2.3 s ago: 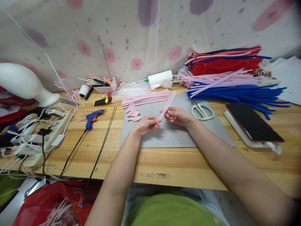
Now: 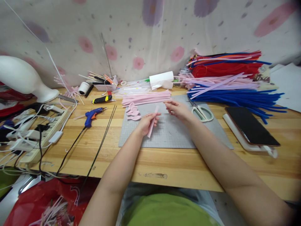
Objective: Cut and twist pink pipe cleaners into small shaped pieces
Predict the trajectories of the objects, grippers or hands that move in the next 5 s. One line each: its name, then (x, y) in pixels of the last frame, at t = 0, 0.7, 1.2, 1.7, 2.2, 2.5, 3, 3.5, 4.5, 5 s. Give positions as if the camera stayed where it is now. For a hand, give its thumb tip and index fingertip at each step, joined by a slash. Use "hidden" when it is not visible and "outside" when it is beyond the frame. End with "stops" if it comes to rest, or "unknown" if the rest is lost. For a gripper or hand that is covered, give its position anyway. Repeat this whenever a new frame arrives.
white-handled scissors: (200, 112) (195, 113) (177, 104) (167, 118) (166, 119) (166, 119) (166, 120) (166, 118) (170, 112) (186, 105)
pink pipe cleaner: (153, 122) (143, 122) (142, 119) (142, 121) (146, 121) (149, 121) (149, 120) (153, 112) (156, 109) (163, 117)
left hand: (156, 114)/(161, 114) (148, 110)/(146, 111) (147, 109)/(146, 110) (145, 113)/(144, 110) (146, 112)/(145, 110) (149, 112)/(148, 112) (147, 111)/(146, 111) (151, 110)/(153, 111) (151, 113)/(155, 114) (162, 120)/(161, 116)
right hand: (164, 104)/(165, 104) (194, 116)/(200, 117) (175, 103)/(173, 106) (169, 107)/(161, 121) (167, 110)/(161, 123) (166, 110)/(160, 123) (165, 111)/(160, 126) (166, 108)/(159, 121) (168, 105)/(166, 115) (184, 98)/(182, 103)

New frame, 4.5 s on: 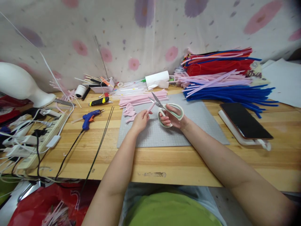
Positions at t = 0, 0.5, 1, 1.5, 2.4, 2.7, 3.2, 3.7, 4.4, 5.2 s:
white-handled scissors: (166, 111) (181, 103) (179, 104) (178, 103) (179, 98) (181, 100) (170, 105) (170, 103) (166, 104) (163, 106)
pink pipe cleaner: (151, 109) (158, 116) (155, 119) stops
pink pipe cleaner: hidden hidden hidden (147, 94) (158, 104) (159, 94) (158, 98) (156, 98) (157, 99) (153, 100)
left hand: (148, 113)/(152, 114) (159, 119)/(158, 116) (139, 103)/(140, 103) (136, 89)/(138, 89) (153, 108)/(153, 113) (155, 108)/(155, 111) (161, 113)/(162, 115) (164, 119)/(163, 120) (162, 119)/(162, 118) (161, 119)/(162, 118)
right hand: (164, 104)/(162, 114) (179, 96)/(177, 102) (176, 98)/(176, 103) (176, 99)/(175, 104) (171, 101)/(175, 100) (174, 98)/(175, 99) (164, 107)/(163, 110) (161, 108)/(163, 105) (159, 111)/(164, 106) (158, 113)/(162, 107)

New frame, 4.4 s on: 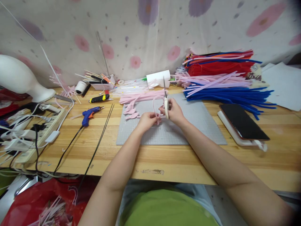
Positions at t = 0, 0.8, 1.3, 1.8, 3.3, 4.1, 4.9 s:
white-handled scissors: (166, 103) (163, 105) (164, 105) (162, 105) (164, 111) (166, 112) (168, 109)
pink pipe cleaner: (158, 98) (154, 99) (153, 98) (157, 101) (145, 100) (147, 104) (151, 104)
left hand: (161, 117)/(161, 117) (161, 118)/(162, 117) (160, 117)/(160, 116) (157, 114)/(159, 118) (143, 113)/(144, 116) (143, 114)/(144, 115) (143, 111)/(143, 112)
right hand: (159, 109)/(165, 105) (158, 112)/(162, 106) (157, 112)/(162, 106) (155, 110)/(160, 106) (170, 103)/(159, 118) (174, 102)/(160, 119) (165, 110)/(164, 113)

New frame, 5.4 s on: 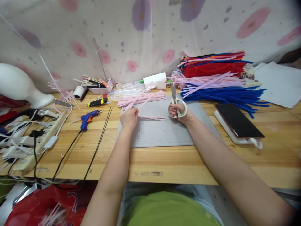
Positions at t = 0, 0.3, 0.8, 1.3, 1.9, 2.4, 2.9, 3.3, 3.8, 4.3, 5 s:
white-handled scissors: (176, 105) (179, 104) (176, 104) (176, 104) (177, 104) (179, 102) (170, 101) (179, 97) (169, 103) (168, 104) (165, 105)
pink pipe cleaner: (144, 104) (152, 115) stops
pink pipe cleaner: hidden hidden hidden hidden (147, 97) (140, 96) (159, 103) (158, 93) (152, 98) stops
left hand: (138, 111)/(138, 111) (143, 115)/(145, 115) (140, 105)/(140, 101) (133, 101)/(133, 100) (137, 99)/(137, 99) (126, 97)/(126, 99) (154, 105)/(154, 109) (150, 110)/(152, 113) (157, 115)/(158, 116) (159, 117)/(160, 118) (158, 118)/(158, 119)
right hand: (170, 106)/(174, 108) (174, 104)/(175, 105) (175, 101)/(171, 107) (176, 100)/(169, 107) (176, 99)/(171, 106) (171, 102)/(172, 102) (164, 105)/(168, 100) (171, 96)/(172, 97) (161, 105)/(161, 103) (160, 105)/(160, 103) (157, 107)/(158, 105)

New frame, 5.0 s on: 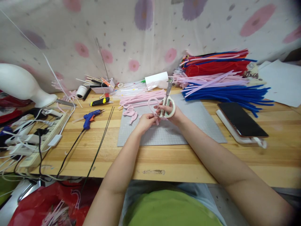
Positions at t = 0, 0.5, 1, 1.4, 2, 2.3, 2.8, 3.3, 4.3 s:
white-handled scissors: (167, 104) (180, 106) (182, 108) (182, 108) (182, 108) (182, 108) (178, 108) (181, 103) (164, 112)
pink pipe cleaner: (152, 99) (140, 100) (148, 99) (150, 100) (156, 101) (158, 116) (148, 108) (142, 104) (148, 108)
left hand: (159, 117)/(160, 118) (148, 112)/(148, 111) (155, 116)/(156, 116) (158, 119)/(158, 119) (158, 122)/(158, 123) (159, 126)/(159, 126) (150, 119)/(150, 120) (142, 114)/(143, 116) (143, 115)/(144, 115)
right hand: (159, 106)/(160, 104) (178, 108)/(185, 107) (157, 110)/(156, 111) (152, 115)/(154, 116) (152, 113)/(154, 113) (161, 106)/(164, 107) (177, 105)/(180, 103) (180, 103)/(184, 104) (168, 101)/(157, 118)

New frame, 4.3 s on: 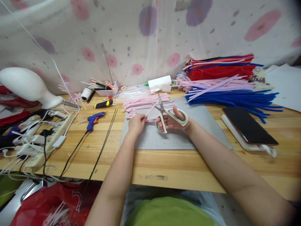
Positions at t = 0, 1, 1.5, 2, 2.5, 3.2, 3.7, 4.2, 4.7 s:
white-handled scissors: (168, 117) (173, 108) (186, 105) (184, 106) (184, 106) (174, 106) (187, 95) (181, 101) (173, 107)
pink pipe cleaner: (151, 111) (152, 109) (156, 118) (157, 119) (157, 119) (157, 119) (157, 119) (157, 119) hidden
pink pipe cleaner: hidden hidden (158, 106) (158, 106) (158, 104) (162, 108) (164, 108) (157, 98) (152, 99)
left hand: (146, 118)/(147, 118) (144, 116)/(145, 116) (148, 118)/(149, 118) (148, 107)/(149, 106) (145, 102)/(147, 102) (153, 107)/(153, 109) (150, 110)/(151, 109) (151, 110)/(154, 111) (158, 116)/(158, 114)
right hand: (172, 105)/(160, 122) (168, 110)/(169, 111) (178, 105)/(180, 106) (176, 106)/(178, 107) (176, 106)/(178, 107) (171, 109)/(174, 103) (177, 100)/(184, 96) (171, 102)/(173, 102) (164, 107)/(164, 106)

